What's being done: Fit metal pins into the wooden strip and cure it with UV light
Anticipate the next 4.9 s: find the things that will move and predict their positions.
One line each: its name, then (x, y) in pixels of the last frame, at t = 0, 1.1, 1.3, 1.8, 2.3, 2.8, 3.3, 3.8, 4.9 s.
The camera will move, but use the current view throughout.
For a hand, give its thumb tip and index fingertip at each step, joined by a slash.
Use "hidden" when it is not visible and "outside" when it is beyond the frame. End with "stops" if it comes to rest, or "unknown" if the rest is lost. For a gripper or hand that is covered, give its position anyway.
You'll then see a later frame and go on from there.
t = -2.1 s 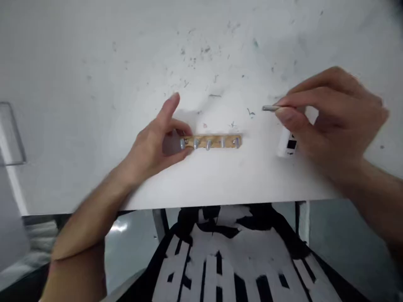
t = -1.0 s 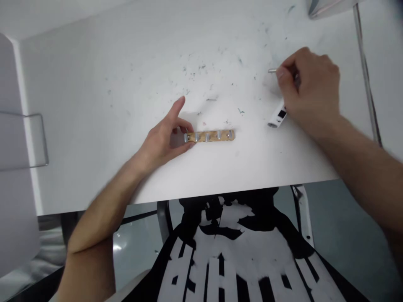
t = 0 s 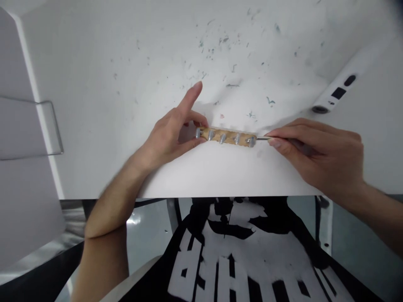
thin metal pin: (265, 138) (264, 143) (264, 141) (261, 145) (262, 137) (261, 139) (261, 142) (259, 136) (251, 132)
left hand: (203, 139)/(203, 83) (203, 139)/(202, 83) (203, 139)/(202, 83) (203, 139)/(203, 83) (203, 140)/(201, 83) (204, 140)/(202, 84) (204, 140)/(203, 84) (204, 141)/(205, 86) (206, 141)/(209, 88)
right hand: (273, 143)/(271, 137) (272, 147)/(270, 141) (272, 147)/(271, 140) (269, 149)/(266, 142) (270, 142)/(268, 134) (268, 144)/(266, 137) (268, 146)/(264, 140) (266, 141)/(266, 135) (260, 138)/(257, 128)

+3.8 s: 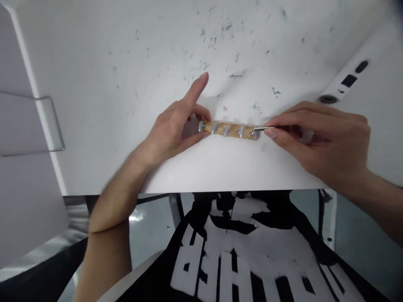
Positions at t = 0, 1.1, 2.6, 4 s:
thin metal pin: (263, 128) (256, 124) (257, 135) (256, 124)
left hand: (207, 134)/(208, 73) (209, 134)/(213, 76) (208, 135)/(219, 79) (210, 136)/(219, 75)
right hand: (271, 133)/(271, 127) (265, 130)/(261, 120) (265, 141)/(262, 130) (262, 130)/(260, 119)

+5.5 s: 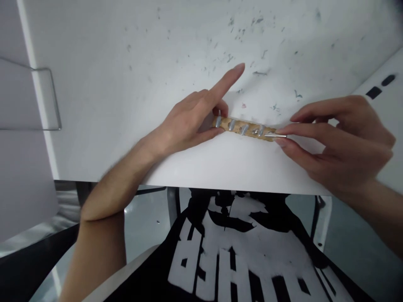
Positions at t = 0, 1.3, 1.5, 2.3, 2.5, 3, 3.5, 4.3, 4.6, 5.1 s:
thin metal pin: (276, 135) (276, 127) (275, 132) (270, 127) (274, 126) (276, 133) (268, 130) (262, 135) (259, 141) (264, 138)
left hand: (226, 130)/(252, 70) (229, 135)/(248, 69) (230, 135)/(245, 71) (231, 135)/(248, 69) (231, 133)/(246, 70) (230, 135)/(244, 70) (233, 139)/(253, 75) (233, 138)/(253, 82) (232, 136)/(254, 79) (232, 134)/(257, 79)
right hand: (281, 141)/(285, 131) (283, 135)/(286, 124) (281, 138)/(283, 126) (277, 134)/(280, 123) (281, 134)/(284, 122) (280, 139)/(284, 129) (273, 136)/(275, 123) (266, 140)/(268, 128) (265, 145)/(265, 134) (269, 143)/(272, 132)

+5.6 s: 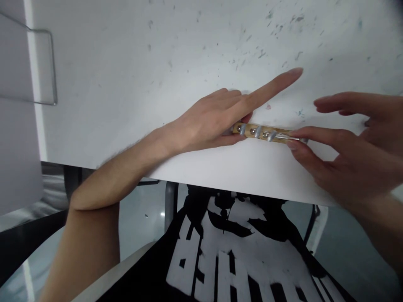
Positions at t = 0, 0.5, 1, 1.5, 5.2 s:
thin metal pin: (288, 138) (291, 138) (295, 129) (287, 128) (281, 119)
left hand: (252, 130)/(291, 79) (257, 130)/(297, 76) (258, 131)/(305, 75) (260, 131)/(301, 78) (256, 132)/(292, 79)
right hand: (288, 146)/(298, 132) (290, 144)/(300, 130) (302, 135)/(305, 125) (290, 137)/(295, 124) (281, 133)/(287, 114)

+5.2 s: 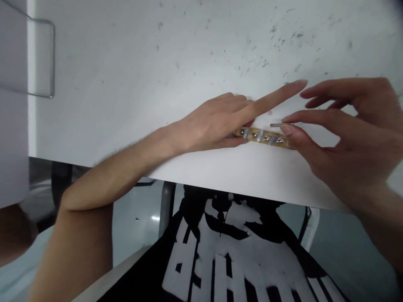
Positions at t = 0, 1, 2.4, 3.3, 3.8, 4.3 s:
wooden strip with five nail-tip holders: (268, 138) (271, 136) (270, 135) (261, 143) (264, 153) (263, 153)
thin metal pin: (282, 124) (260, 131) (260, 132) (260, 143) (265, 152) (258, 150)
left hand: (258, 135)/(294, 88) (245, 138)/(244, 130) (246, 140)/(243, 132) (232, 144)/(232, 138) (241, 158)/(241, 149) (241, 159)/(240, 149)
right hand: (281, 138)/(288, 119) (266, 137)/(266, 127) (264, 139)/(265, 128) (265, 149)/(265, 138) (269, 160)/(268, 150) (262, 156)/(259, 145)

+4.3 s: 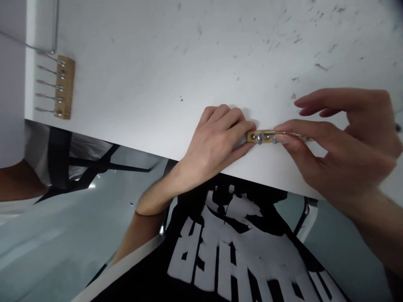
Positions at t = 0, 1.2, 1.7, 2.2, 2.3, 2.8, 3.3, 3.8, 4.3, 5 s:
thin metal pin: (276, 133) (270, 137) (271, 144) (270, 141) (271, 145) (269, 138) (272, 145) (272, 140) stops
right hand: (279, 141)/(279, 126) (271, 144)/(275, 130) (274, 149)/(274, 136) (275, 148)/(274, 134) (276, 150)/(275, 136) (273, 144)/(276, 131) (277, 149)/(275, 135) (273, 148)/(277, 133) (272, 144)/(276, 130) (271, 148)/(274, 133)

